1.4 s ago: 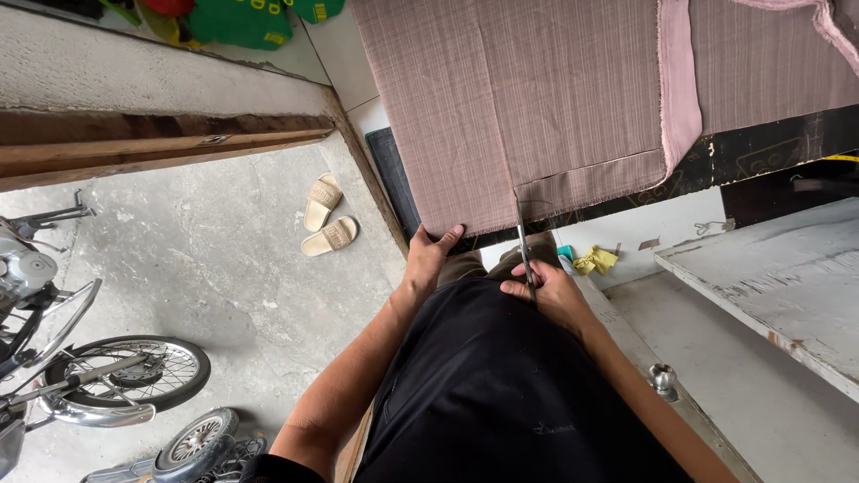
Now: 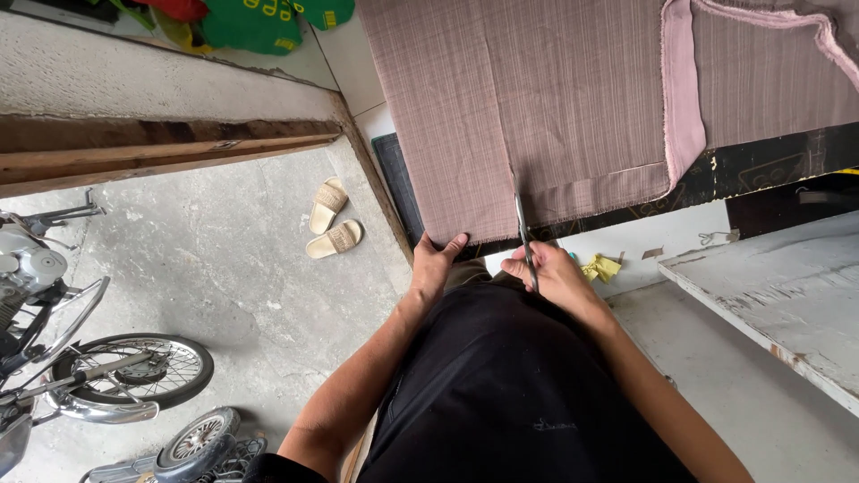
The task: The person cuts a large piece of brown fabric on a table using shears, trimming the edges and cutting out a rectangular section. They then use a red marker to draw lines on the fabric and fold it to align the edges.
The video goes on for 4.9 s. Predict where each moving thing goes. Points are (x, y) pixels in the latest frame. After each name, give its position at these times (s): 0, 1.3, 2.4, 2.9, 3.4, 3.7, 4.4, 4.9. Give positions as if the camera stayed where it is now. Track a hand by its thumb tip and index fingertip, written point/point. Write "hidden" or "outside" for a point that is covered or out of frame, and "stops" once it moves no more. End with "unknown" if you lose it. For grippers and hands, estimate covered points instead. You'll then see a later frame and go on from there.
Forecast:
metal shears: (523, 237) (515, 190) (508, 166) (510, 168) (659, 244) (696, 246) (841, 309) (851, 309)
long pink-brown fabric strip: (683, 101) (683, 101) (683, 101) (683, 101) (683, 101) (683, 101) (762, 158) (718, 158)
left hand: (474, 231)/(457, 229) (473, 232)/(455, 227) (471, 232)/(455, 226) (472, 231)/(455, 227) (414, 204)/(429, 218) (405, 210)/(432, 211) (740, 186)/(753, 158) (575, 203)/(586, 202)
right hand: (501, 261)/(514, 263) (491, 220)/(507, 227) (484, 200)/(504, 207) (484, 205)/(507, 211) (616, 279)/(649, 283) (656, 277)/(702, 285) (836, 356)/(853, 358) outside

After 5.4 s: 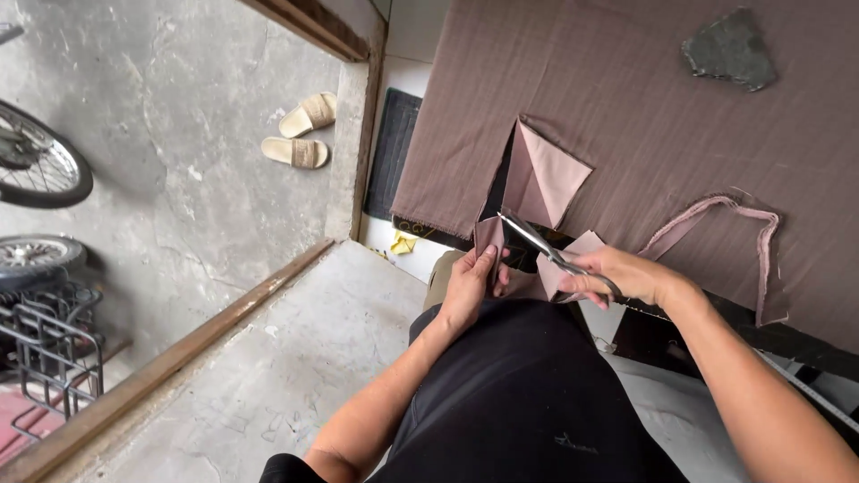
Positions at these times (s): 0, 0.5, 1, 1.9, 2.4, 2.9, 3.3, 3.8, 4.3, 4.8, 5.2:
metal shears: (553, 255) (576, 238) (768, 278) (638, 327) (769, 314) (760, 314) (750, 311) (722, 296) (769, 348) outside outside
long pink-brown fabric strip: (580, 255) (607, 271) (623, 235) (489, 371) (496, 372) (486, 392) stops
left hand: (494, 244)/(509, 251) (509, 244)/(523, 243) (563, 281)/(543, 267) (526, 446)/(533, 427) (492, 425)/(503, 422) (521, 374)/(509, 367) (651, 241)/(645, 204) (582, 165)/(566, 126) (546, 167)/(523, 131) (700, 224)/(708, 189) outside
right hand: (557, 286)/(577, 296) (588, 279)/(595, 273) (764, 314)/(757, 316) (653, 354)/(672, 358) (755, 339)/(756, 346) (748, 345)/(738, 344) (728, 333)/(726, 347) (697, 315)/(688, 318) (736, 358)/(722, 370) outside/(847, 443) outside/(849, 443)

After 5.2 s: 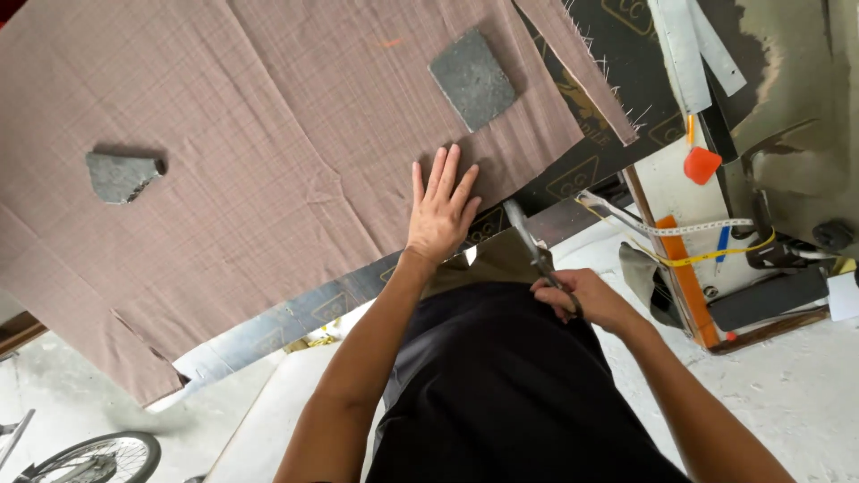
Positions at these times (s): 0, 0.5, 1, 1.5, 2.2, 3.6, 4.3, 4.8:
metal shears: (537, 255) (530, 251) (532, 248) (527, 250) (607, 191) outside outside outside
left hand: (479, 199)/(475, 166) (483, 193)/(482, 159) (488, 197)/(487, 161) (488, 197)/(491, 162) (489, 179)/(479, 142) (538, 45)/(542, 26) (539, 41)/(543, 23) (539, 37)/(543, 20)
right hand: (533, 289)/(536, 291) (526, 293)/(529, 278) (529, 291)/(534, 276) (519, 293)/(534, 288) (606, 245)/(633, 239) outside outside outside

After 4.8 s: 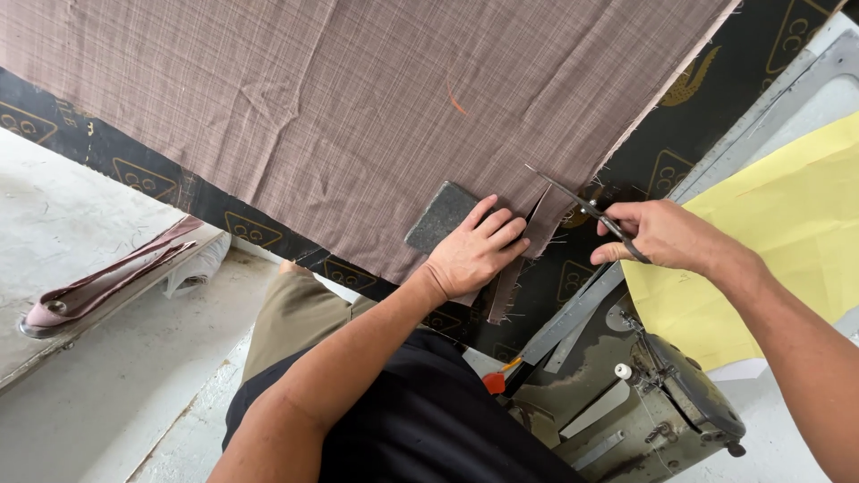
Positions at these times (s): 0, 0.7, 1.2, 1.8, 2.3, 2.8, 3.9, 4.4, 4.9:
metal shears: (591, 211) (592, 211) (577, 198) (559, 185) (542, 174) (537, 174) (486, 147) (459, 143) (445, 148)
short brown fabric offcut: (523, 252) (337, 280) hidden hidden hidden hidden hidden hidden hidden
left hand: (514, 246)/(528, 240) (319, 313)/(329, 301) (488, 236)/(483, 200) (492, 231)/(488, 193) (492, 231)/(489, 194) (464, 158)/(448, 100) (430, 114)/(421, 17) stops
right hand: (588, 260)/(605, 246) (590, 260)/(603, 253) (574, 250)/(584, 231) (555, 239)/(569, 219) (538, 230)/(562, 218) (534, 227)/(551, 213) (472, 200)/(490, 197) (432, 186)/(448, 197) (414, 175)/(426, 191)

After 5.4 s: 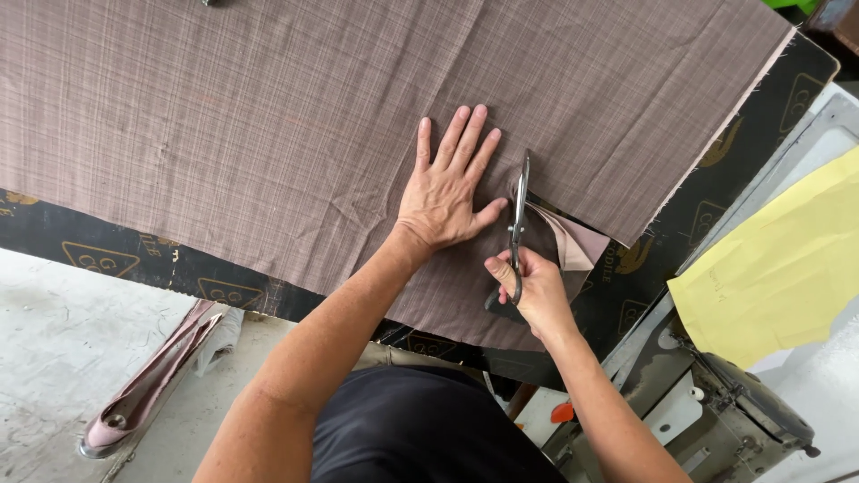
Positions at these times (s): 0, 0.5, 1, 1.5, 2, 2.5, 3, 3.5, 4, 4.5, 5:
metal shears: (517, 228) (511, 229) (541, 224) (574, 160) (584, 152) (563, 151) (536, 153) (510, 152) (480, 148) (449, 146) (418, 142)
left hand: (508, 205)/(501, 127) (496, 198)/(498, 129) (497, 198)/(495, 132) (494, 228)/(490, 193) (493, 229)/(491, 192) (494, 228)/(490, 189) (495, 226)/(492, 186) (496, 227)/(491, 188) (406, 198)/(334, 154) stops
right hand: (486, 254)/(495, 262) (477, 253)/(485, 264) (539, 253)/(524, 267) (589, 216)/(587, 186) (615, 199)/(627, 167) (589, 198)/(601, 170) (559, 202)/(573, 177) (528, 204)/(544, 182) (503, 200)/(528, 168) (472, 198)/(478, 176) (440, 199)/(445, 168)

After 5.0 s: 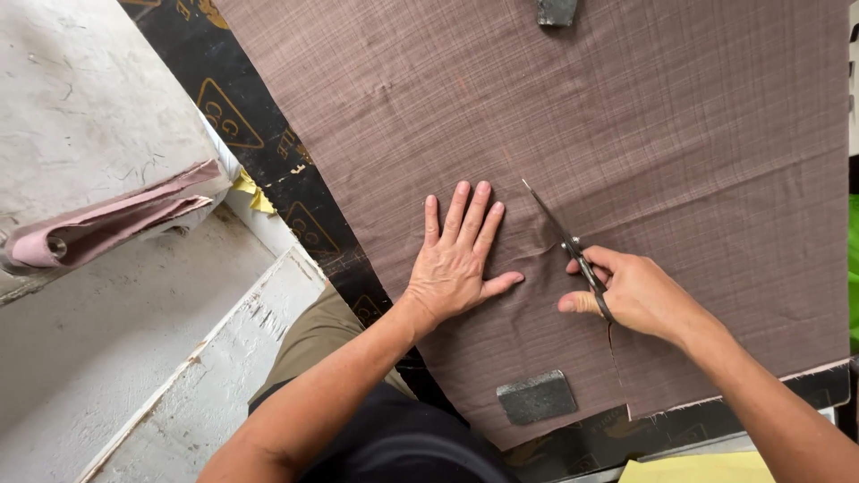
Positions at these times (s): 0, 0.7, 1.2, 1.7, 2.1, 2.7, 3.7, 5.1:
metal shears: (573, 247) (556, 217) (536, 193) (518, 177) (500, 155) (479, 122) (462, 82) outside
left hand: (523, 279)/(503, 202) (522, 278)/(504, 203) (518, 277)/(501, 202) (451, 153)/(411, 41) (448, 152)/(409, 42) (447, 152)/(407, 39) (380, 15)/outside outside
right hand: (562, 307)/(574, 281) (544, 275)/(563, 261) (521, 252)/(541, 242) (509, 241)/(524, 218) (486, 219)/(503, 202) (463, 185)/(482, 170) (441, 153)/(468, 141) (385, 56)/(408, 46)

